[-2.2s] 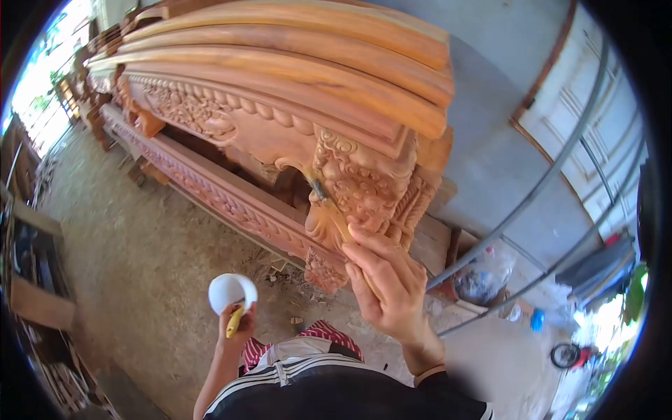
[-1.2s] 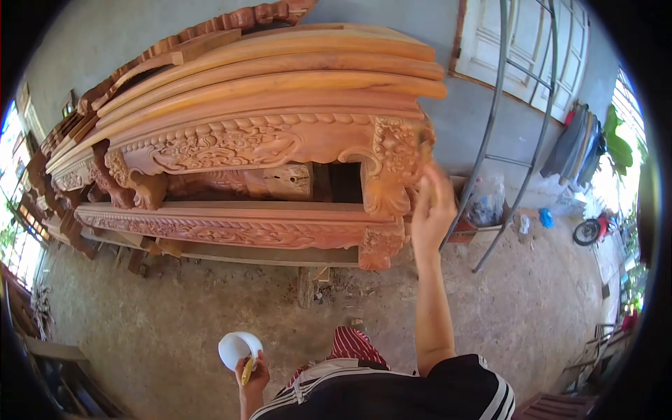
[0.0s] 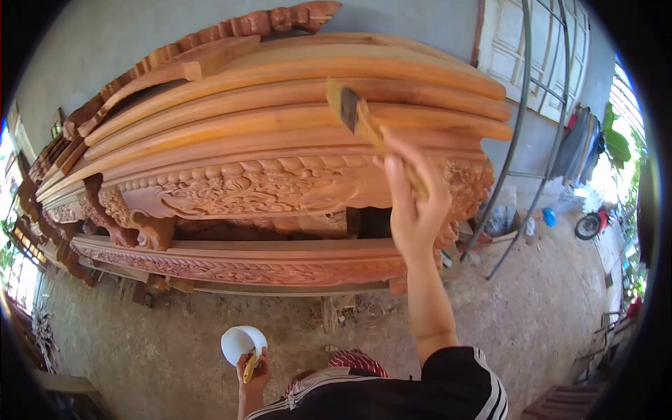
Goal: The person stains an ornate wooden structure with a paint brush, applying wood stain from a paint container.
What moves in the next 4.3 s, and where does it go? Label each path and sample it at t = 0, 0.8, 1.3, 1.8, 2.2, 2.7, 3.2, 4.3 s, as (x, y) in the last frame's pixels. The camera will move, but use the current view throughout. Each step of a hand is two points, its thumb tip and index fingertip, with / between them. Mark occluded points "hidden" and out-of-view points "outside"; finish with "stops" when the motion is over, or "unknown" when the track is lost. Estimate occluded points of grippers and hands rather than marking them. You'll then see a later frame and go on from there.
wooden-handled paint brush: (370, 128) (385, 189) (368, 202) (436, 212) (421, 219) (300, 232) (355, 189) (180, 330)
white plastic stain container: (244, 345) (220, 329) (230, 319) (240, 312) (249, 309) (239, 314) (207, 323) (211, 336)
yellow-handled paint brush: (251, 364) (219, 348) (226, 337) (235, 331) (247, 328) (241, 334) (212, 343) (211, 358)
left hand: (246, 353)/(251, 353) (215, 334)/(226, 334) (226, 323)/(235, 324) (238, 318)/(247, 318) (246, 315)/(252, 316) (239, 322)/(246, 322) (209, 331)/(213, 333) (210, 347)/(206, 334)
right hand: (385, 161)/(385, 144) (400, 205)/(405, 195) (376, 228)/(381, 216) (440, 238)/(444, 227) (428, 246)/(432, 234) (319, 258)/(318, 241) (355, 217)/(365, 201) (184, 337)/(185, 328)

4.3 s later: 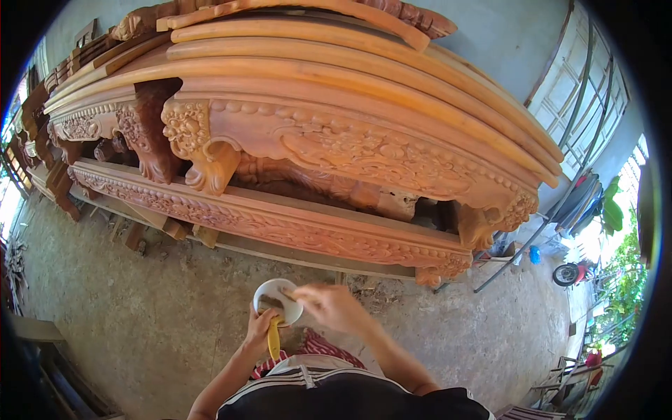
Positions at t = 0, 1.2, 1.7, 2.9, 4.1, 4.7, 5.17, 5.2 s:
wooden-handled paint brush: (294, 295) (492, 190) (468, 190) (425, 194) (466, 136) (357, 104) (233, 85) (228, 85)
white plastic stain container: (277, 301) (271, 277) (277, 276) (299, 273) (254, 255) (248, 252) (216, 244) (214, 243)
yellow-handled paint brush: (274, 327) (265, 302) (270, 301) (291, 298) (245, 277) (240, 275) (208, 266) (206, 266)
left hand: (276, 314)/(268, 299) (267, 287)/(274, 288) (274, 287)/(279, 288) (294, 282)/(300, 281) (248, 262)/(255, 267) (241, 260)/(249, 262) (209, 250)/(218, 255) (206, 249)/(215, 255)
right hand: (303, 304)/(298, 292) (481, 206)/(486, 198) (459, 211)/(467, 203) (432, 220)/(436, 209) (483, 162)/(491, 152) (363, 140)/(365, 126) (242, 111)/(243, 98) (234, 111)/(235, 98)

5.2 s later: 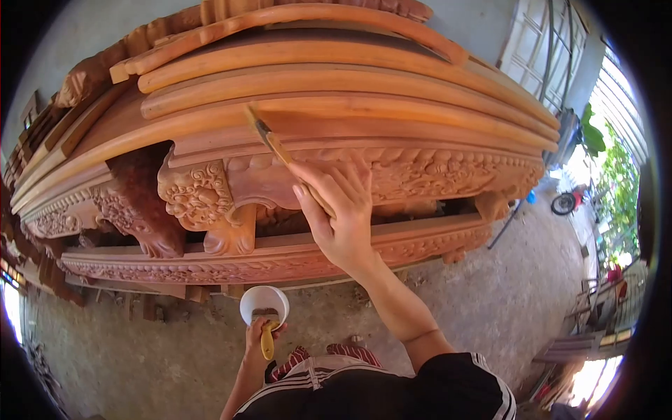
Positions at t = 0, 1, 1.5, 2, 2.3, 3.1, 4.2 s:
wooden-handled paint brush: (279, 149) (481, 173) (341, 183) (162, 197) (151, 194) (205, 231) (148, 248)
white plastic stain container: (265, 307) (262, 310) (247, 306) (179, 304) (174, 298) (187, 294) (180, 297)
yellow-handled paint brush: (267, 332) (264, 336) (248, 331) (178, 326) (172, 319) (182, 314) (178, 319)
left hand: (261, 316)/(270, 317) (260, 319)/(269, 319) (245, 317)/(254, 315) (175, 312)/(183, 312) (170, 305)/(178, 307) (182, 300)/(190, 304) (176, 304)/(185, 307)
right hand: (303, 185)/(298, 168) (480, 190)/(486, 180) (354, 213)/(355, 196) (176, 225)/(171, 209) (154, 208)/(156, 192) (213, 257)/(214, 246) (159, 271)/(151, 261)

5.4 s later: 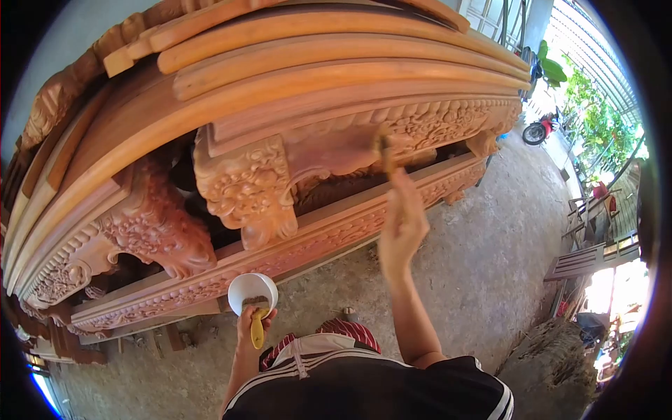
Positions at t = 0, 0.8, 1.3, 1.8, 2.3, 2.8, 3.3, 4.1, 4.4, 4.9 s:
wooden-handled paint brush: (388, 163) (480, 73) (282, 78) (275, 121) (130, 296) (125, 241) (134, 333) (80, 301) (96, 268) (77, 267)
white plastic stain container: (253, 295) (289, 270) (273, 286) (225, 321) (213, 332) (218, 344) (202, 347) (162, 361) (156, 364) (158, 358)
yellow-handled paint brush: (256, 320) (290, 298) (279, 310) (238, 342) (228, 353) (235, 364) (218, 369) (171, 383) (167, 384) (168, 379)
left hand: (251, 306)/(261, 305) (287, 281)/(296, 279) (275, 297)/(280, 292) (228, 330)/(236, 324) (214, 341)/(221, 337) (224, 354)/(227, 347) (208, 356)/(213, 350) (164, 372)/(170, 369) (158, 374)/(164, 370) (160, 368)/(165, 362)
right hand: (393, 195)/(396, 175) (491, 100)/(493, 86) (293, 113)/(288, 88) (287, 148)/(290, 117) (158, 312)/(144, 302) (151, 263)/(135, 254) (155, 354)/(141, 346) (87, 310)/(80, 299) (99, 277)/(98, 265) (80, 276)/(75, 264)

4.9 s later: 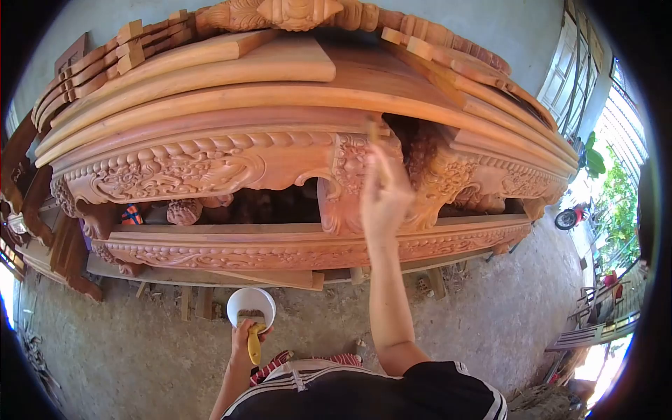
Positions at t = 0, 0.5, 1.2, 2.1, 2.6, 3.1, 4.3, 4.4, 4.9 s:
wooden-handled paint brush: (378, 152) (277, 136) (397, 172) (348, 248) (371, 231) (382, 213) (440, 222) (440, 226) (444, 228)
white plastic stain container: (251, 310) (239, 320) (243, 313) (251, 308) (265, 301) (276, 302) (312, 290) (316, 292) (323, 293)
yellow-handled paint brush: (253, 336) (243, 345) (244, 338) (250, 333) (264, 327) (278, 328) (309, 316) (313, 314) (318, 316)
left hand: (250, 321)/(255, 316) (239, 332)/(244, 327) (243, 322)/(248, 319) (249, 318)/(257, 320) (265, 311)/(272, 312) (276, 312)/(283, 312) (310, 300)/(316, 302) (315, 300)/(320, 301) (321, 300)/(326, 300)
right hand: (371, 161)/(372, 149) (283, 151)/(283, 139) (398, 190)/(399, 179) (351, 256)/(349, 249) (377, 251)/(374, 243) (388, 245)/(381, 236) (439, 241)/(437, 234) stops

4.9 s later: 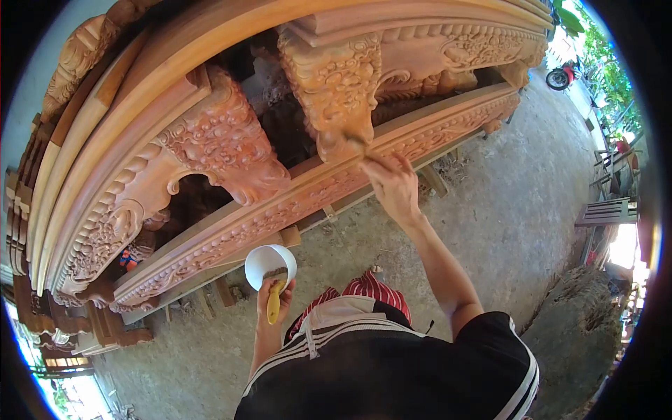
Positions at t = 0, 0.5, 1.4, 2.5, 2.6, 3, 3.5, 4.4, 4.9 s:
wooden-handled paint brush: (366, 151) (362, 175) (419, 154) (439, 142) (429, 141) (401, 166) (474, 126) (482, 118) (481, 118)
white plastic stain container: (270, 269) (276, 266) (287, 255) (335, 202) (337, 201) (365, 196) (390, 182) (440, 159) (439, 142)
yellow-handled paint brush: (274, 294) (278, 291) (290, 280) (334, 229) (335, 227) (360, 219) (390, 206) (442, 182) (439, 163)
left hand: (270, 277)/(278, 274) (275, 276)/(283, 270) (289, 264)/(296, 261) (335, 213)/(341, 211) (336, 211)/(342, 211) (365, 204)/(356, 194) (392, 189)/(389, 188) (445, 167)/(442, 169) (442, 150)/(441, 152)
right hand: (367, 176)/(359, 170) (371, 190)/(362, 185) (419, 166)/(422, 157) (435, 152)/(435, 144) (438, 150)/(438, 144) (420, 163)/(413, 151) (475, 135)/(473, 127) (485, 127)/(484, 120) (487, 129)/(484, 122)

